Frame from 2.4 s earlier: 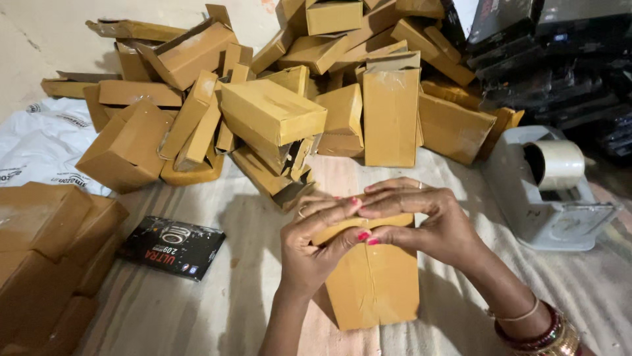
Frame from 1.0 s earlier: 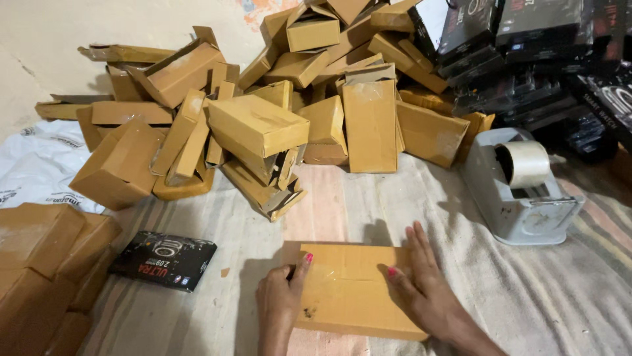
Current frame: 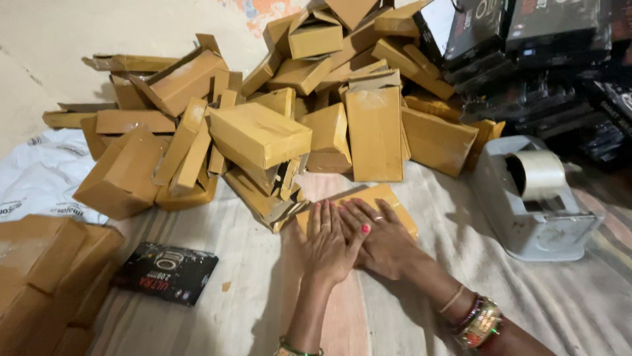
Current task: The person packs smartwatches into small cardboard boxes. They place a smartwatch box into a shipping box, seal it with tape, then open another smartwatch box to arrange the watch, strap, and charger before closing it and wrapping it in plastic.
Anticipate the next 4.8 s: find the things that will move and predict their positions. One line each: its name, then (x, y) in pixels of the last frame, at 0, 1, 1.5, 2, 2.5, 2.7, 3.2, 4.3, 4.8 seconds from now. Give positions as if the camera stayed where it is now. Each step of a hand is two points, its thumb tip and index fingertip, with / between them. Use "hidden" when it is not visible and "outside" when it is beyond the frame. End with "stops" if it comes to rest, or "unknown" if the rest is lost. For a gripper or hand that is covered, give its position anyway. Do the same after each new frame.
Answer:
closed brown cardboard shipping box: (357, 220) (301, 260) outside outside outside outside outside hidden hidden
black Ultra smartwatch box lid: (168, 273) (168, 273) (168, 273) (168, 273) (166, 265) (193, 279) (385, 217) (377, 206) (364, 217)
white smartwatch box tray: hidden hidden hidden hidden hidden hidden hidden (371, 211) (362, 221)
left hand: (367, 226)/(329, 201) (262, 277)/(263, 271) outside (143, 258)/(92, 267) (208, 261)/(143, 277) (209, 279)/(181, 290) (405, 247)/(388, 222) (344, 211)/(367, 209) (345, 210)/(362, 200)
right hand: (352, 257)/(345, 207) (392, 208)/(378, 214) (382, 228)/(375, 226) (382, 227)/(376, 224) (382, 238)/(375, 230) (378, 239)/(373, 229) (388, 227)/(383, 212) (392, 254)/(380, 187) (381, 219)/(372, 199)

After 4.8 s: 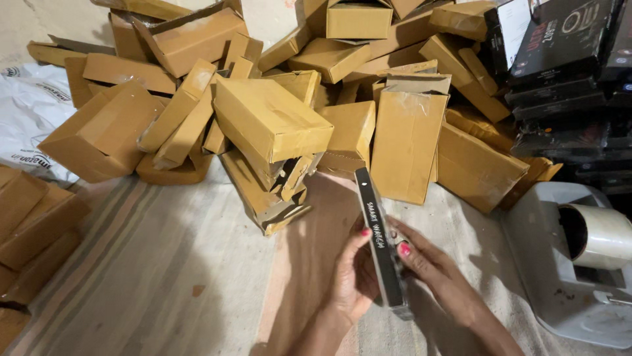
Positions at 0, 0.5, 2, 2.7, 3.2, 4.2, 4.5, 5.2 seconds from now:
black Ultra smartwatch box lid: (383, 242) (392, 249) (444, 227) (448, 239) (468, 248) stops
white smartwatch box tray: (377, 245) (384, 251) (357, 250) (328, 238) (354, 249) (379, 263) (380, 263) (369, 262)
black ribbed strap with buckle: hidden hidden (352, 256) (331, 246) (351, 256) (394, 242) (389, 249) (380, 240)
long black ribbed strap with holes: hidden hidden (341, 257) (318, 246) (339, 252) (361, 264) (361, 265) (363, 256)
white charger with cable: hidden hidden (340, 218) (306, 210) (333, 218) (365, 249) (365, 250) (364, 240)
smartwatch body: hidden hidden (383, 291) (363, 266) (389, 284) (406, 306) (408, 305) hidden
left hand: (362, 231)/(380, 218) (374, 247)/(372, 214) (324, 209)/(349, 210) (292, 214)/(327, 198) (317, 220)/(355, 207) (340, 230)/(361, 230) (339, 230)/(361, 232) (343, 232)/(366, 230)
right hand: (402, 249)/(393, 219) (397, 274)/(393, 224) (486, 225)/(472, 227) (434, 258)/(454, 215) (391, 264)/(392, 249) (409, 254)/(409, 234) (402, 255)/(403, 240) (375, 283)/(377, 253)

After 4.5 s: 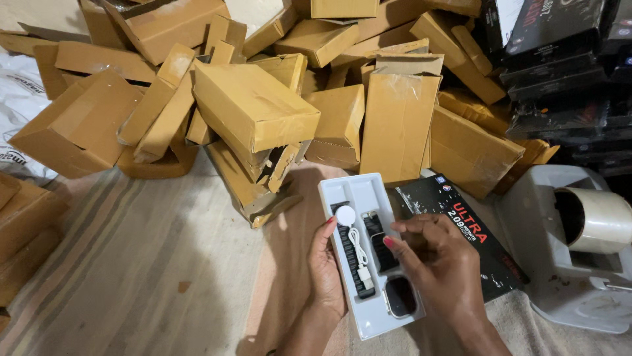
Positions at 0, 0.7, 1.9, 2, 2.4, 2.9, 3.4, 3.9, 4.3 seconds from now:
white smartwatch box tray: (371, 255) (359, 254) (358, 249) (361, 252) (359, 252) (349, 244) (353, 245) (374, 259) (369, 256)
black ribbed strap with buckle: (380, 240) (371, 231) (368, 237) (370, 234) (369, 239) (358, 231) (363, 232) (383, 242) (389, 232)
long black ribbed strap with holes: (352, 257) (353, 249) (394, 229) stops
white charger with cable: (354, 242) (354, 232) (347, 245) (351, 248) (372, 242) (423, 221) stops
smartwatch body: (400, 297) hidden (393, 283) (394, 294) (394, 295) (386, 274) (387, 279) (402, 301) (402, 293)
left hand: (329, 221)/(351, 223) (332, 224)/(356, 221) (320, 222)/(340, 216) (323, 222)/(343, 218) (324, 220)/(351, 215) (302, 213)/(347, 199) (310, 215)/(348, 206) (339, 225)/(361, 227) (330, 222)/(355, 219)
right hand: (393, 246)/(394, 231) (365, 277)/(368, 245) (405, 244)/(409, 224) (376, 262)/(375, 247) (385, 254)/(383, 249) (400, 265)/(390, 239) (401, 264)/(385, 236) (383, 263)/(399, 243) (401, 244)/(396, 242)

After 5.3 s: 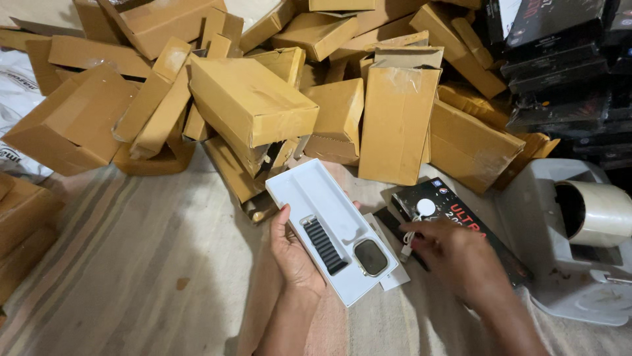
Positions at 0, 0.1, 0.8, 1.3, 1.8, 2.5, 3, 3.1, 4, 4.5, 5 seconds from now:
white smartwatch box tray: (332, 231) (332, 231) (348, 238) (379, 258) (366, 253) (374, 254) (379, 253) (381, 249) (384, 249) (384, 249) (389, 246)
black ribbed strap with buckle: (324, 245) (324, 245) (340, 250) hidden hidden hidden hidden hidden hidden hidden (369, 210)
long black ribbed strap with holes: (397, 232) (396, 230) (403, 219) (362, 258) (342, 247) (350, 236) (355, 231) (356, 225) (368, 225) (381, 216) (378, 219)
smartwatch body: (370, 257) (371, 258) (384, 265) (408, 302) hidden hidden hidden (405, 301) (406, 297) stops
left hand: (286, 206)/(326, 188) (287, 207)/(326, 188) (307, 209)/(334, 203) (338, 215)/(365, 220) (333, 216)/(357, 214) (340, 217)/(362, 217) (348, 218)/(372, 219) (353, 219)/(374, 219) (357, 227)/(367, 231) (359, 225)/(361, 231) (369, 230)/(374, 244)
right hand: (414, 245)/(411, 228) (400, 254)/(398, 235) (407, 215)/(407, 218) (369, 244)/(372, 219) (365, 283)/(366, 247) (367, 277)/(363, 237) (367, 272)/(368, 234) (368, 268)/(372, 231) (372, 274)/(369, 236) (393, 240)/(396, 232) (385, 248)/(379, 226)

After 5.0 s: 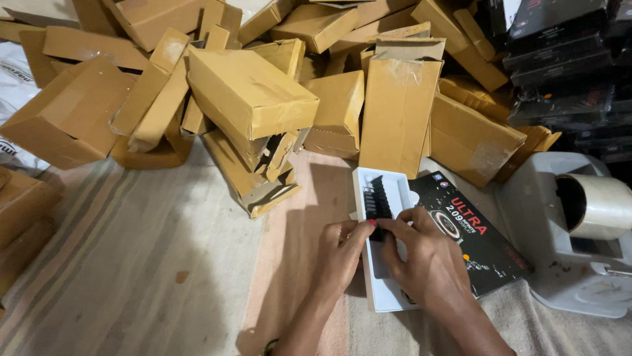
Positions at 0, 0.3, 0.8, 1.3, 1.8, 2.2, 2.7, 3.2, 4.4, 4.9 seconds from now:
white smartwatch box tray: (390, 239) (395, 241) (391, 239) (389, 239) (369, 229) (371, 232) stops
black ribbed strap with buckle: (370, 203) (373, 201) (371, 209) (369, 215) (351, 217) stops
long black ribbed strap with holes: (382, 211) (389, 213) (383, 231) (376, 250) (361, 244) stops
white charger with cable: (414, 200) (414, 200) (414, 200) (414, 200) (414, 200) (414, 200) (414, 200) (414, 200) (408, 233) (421, 245)
smartwatch body: (411, 289) (413, 290) (413, 285) (409, 283) (397, 262) (400, 268) (398, 253) (395, 266) stops
left hand: (370, 223)/(375, 237) (373, 226)/(380, 239) (367, 222)/(372, 237) (373, 230)/(376, 234) (356, 222)/(360, 223) stops
right hand: (386, 241)/(381, 220) (380, 239)/(387, 219) (396, 232)/(398, 231) (382, 244)/(385, 226) (396, 297)/(389, 241) (400, 276)/(407, 255) (403, 262)/(407, 248) (410, 256)/(408, 247) (618, 237)/outside outside

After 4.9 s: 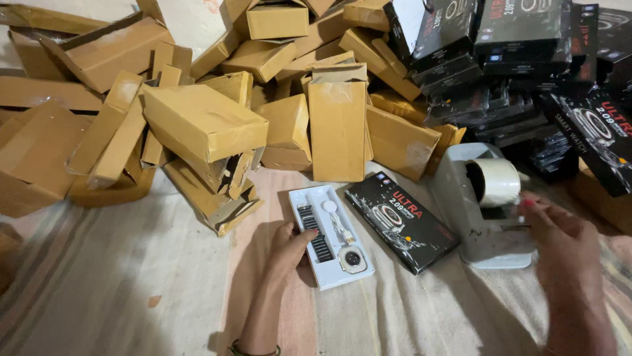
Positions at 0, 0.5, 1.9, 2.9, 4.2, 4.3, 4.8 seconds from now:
long black ribbed strap with holes: (321, 248) (319, 248) (321, 254) (323, 256) (322, 262) stops
white charger with cable: (337, 221) (334, 221) (328, 217) hidden (316, 192) stops
smartwatch body: (353, 259) (350, 258) (350, 265) (352, 267) (352, 273) stops
strip of clear tape: (515, 210) (522, 248) (311, 213) (312, 225) (307, 232) (307, 233) (312, 237)
left hand: (314, 230)/(314, 230) (311, 231)/(312, 229) (310, 238)/(308, 233) (316, 244)/(312, 235) (302, 234)/(305, 248) (307, 236)/(306, 248) (312, 245)/(310, 246)
right hand: (531, 212)/(521, 208) (542, 254)/(528, 255) (323, 216)/(315, 212) (317, 226)/(320, 203) (306, 239)/(299, 225) (311, 238)/(300, 220) (320, 241)/(317, 229)

